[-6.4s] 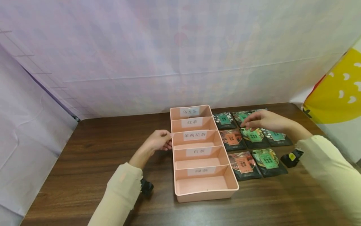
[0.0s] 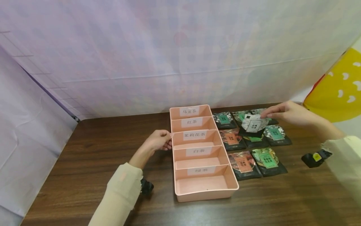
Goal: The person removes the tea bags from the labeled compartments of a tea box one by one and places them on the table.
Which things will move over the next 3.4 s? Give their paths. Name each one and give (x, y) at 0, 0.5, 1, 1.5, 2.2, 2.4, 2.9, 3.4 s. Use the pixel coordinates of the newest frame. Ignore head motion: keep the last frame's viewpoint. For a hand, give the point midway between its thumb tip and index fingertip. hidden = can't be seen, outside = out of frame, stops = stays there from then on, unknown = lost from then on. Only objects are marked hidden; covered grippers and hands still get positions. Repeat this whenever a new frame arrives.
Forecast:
white and black tea bag: (253, 126) (269, 133) (288, 138) (303, 145) (299, 155) (296, 158) (292, 159) (293, 159)
right hand: (266, 115) (283, 122) (299, 126) (314, 133) (305, 141) (299, 145) (293, 147) (286, 137)

